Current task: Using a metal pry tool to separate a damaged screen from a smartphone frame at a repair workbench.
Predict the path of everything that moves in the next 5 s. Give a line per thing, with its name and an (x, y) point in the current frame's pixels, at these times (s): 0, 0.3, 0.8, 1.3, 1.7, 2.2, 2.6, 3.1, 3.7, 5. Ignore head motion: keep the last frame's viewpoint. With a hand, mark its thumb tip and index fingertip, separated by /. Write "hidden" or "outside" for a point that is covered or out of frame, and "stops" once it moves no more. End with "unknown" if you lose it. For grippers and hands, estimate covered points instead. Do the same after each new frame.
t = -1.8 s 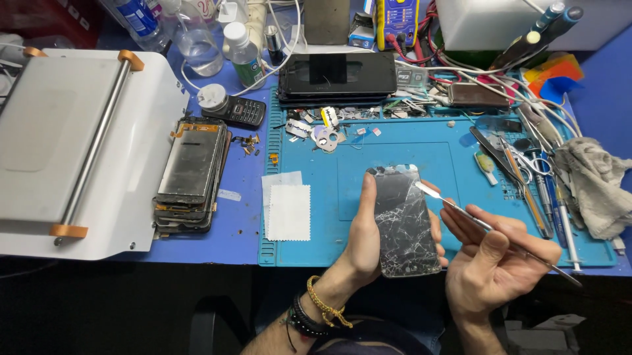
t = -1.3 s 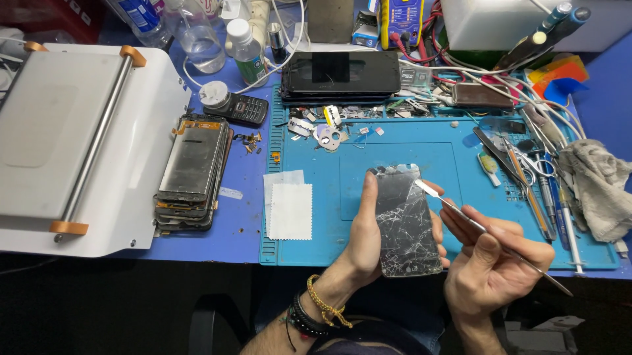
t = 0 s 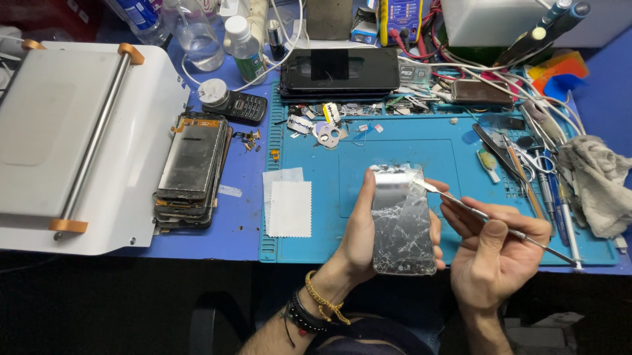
right hand: (497, 218)/(503, 217) (480, 208)/(498, 204) (481, 205)/(501, 207) (479, 208)/(503, 216) (480, 211)/(502, 218) (478, 212)/(500, 216) (476, 214)/(498, 218) (480, 214)/(501, 222) (471, 208)/(498, 218) (462, 213)/(484, 216)

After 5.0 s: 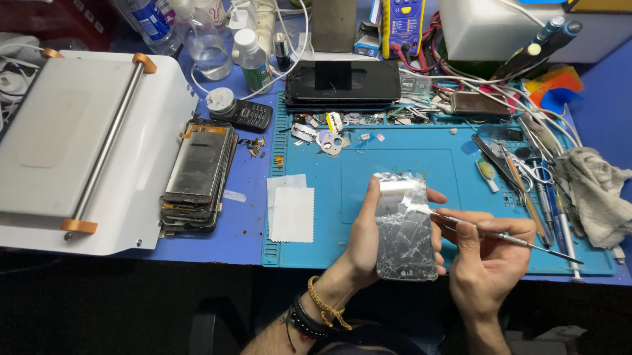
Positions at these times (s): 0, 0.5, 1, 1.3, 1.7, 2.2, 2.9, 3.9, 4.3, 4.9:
metal pry tool: (496, 235) (489, 237) (488, 231) (487, 235) (485, 227) (494, 225) (490, 224) (489, 221) (486, 226) (482, 229)
left hand: (370, 174)/(443, 202) (368, 172)/(442, 198) (364, 171)/(440, 197) (367, 171)/(437, 202) (357, 169)/(443, 198) (372, 173)/(442, 205) (368, 173)/(439, 202) (366, 174)/(436, 203) (363, 174)/(432, 205) (362, 175)/(429, 204)
right hand: (463, 223)/(485, 225) (456, 222)/(479, 224) (464, 224)/(483, 219) (457, 224)/(479, 222) (473, 221)/(486, 219) (484, 217)/(494, 217) (484, 217)/(491, 218) (486, 218)/(496, 220) (477, 218)/(493, 225) (471, 220)/(486, 228)

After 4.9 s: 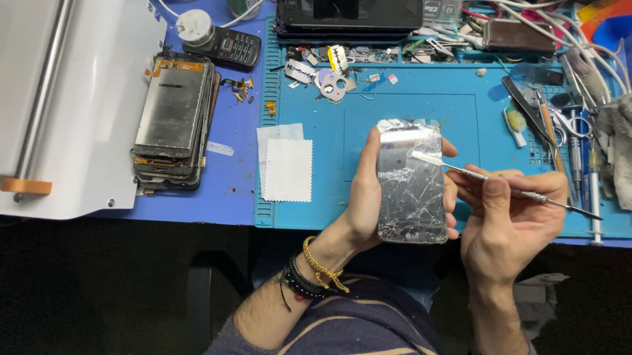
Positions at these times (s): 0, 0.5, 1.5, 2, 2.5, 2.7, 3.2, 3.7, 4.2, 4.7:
metal pry tool: (507, 187) (504, 190) (524, 188) (517, 191) stops
left hand: (370, 123)/(449, 158) (373, 125)/(451, 158) (384, 126)/(465, 162) (381, 125)/(462, 159) (379, 126)/(462, 155) (380, 130)/(459, 161) (378, 134)/(452, 164) (374, 135)/(453, 164) (379, 134)/(454, 168) (378, 133)/(452, 162)
right hand: (496, 177)/(511, 186) (490, 178)/(503, 188) (522, 178)/(529, 182) (506, 177)/(523, 183) (497, 181)/(513, 191) (506, 177)/(513, 181) (514, 179)/(519, 184) (508, 181)/(518, 187) (507, 179)/(523, 189) (506, 179)/(517, 185)

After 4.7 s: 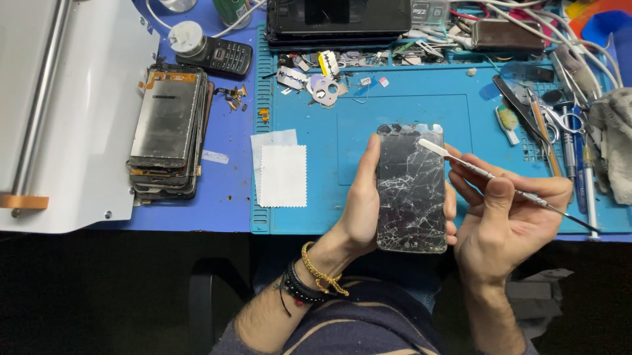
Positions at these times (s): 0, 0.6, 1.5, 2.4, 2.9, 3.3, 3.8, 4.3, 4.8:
left hand: (371, 133)/(447, 160) (373, 132)/(450, 158) (371, 135)/(447, 157) (377, 136)/(453, 175) (373, 132)/(450, 154) (368, 130)/(448, 155) (373, 130)/(449, 160) (371, 131)/(451, 157) (375, 132)/(455, 160)
right hand: (502, 176)/(513, 182) (501, 173)/(515, 182) (498, 174)/(514, 186) (488, 172)/(507, 188) (488, 176)/(501, 187) (489, 176)/(504, 188) (486, 177)/(500, 187) (489, 178)/(503, 186) (500, 177)/(510, 184)

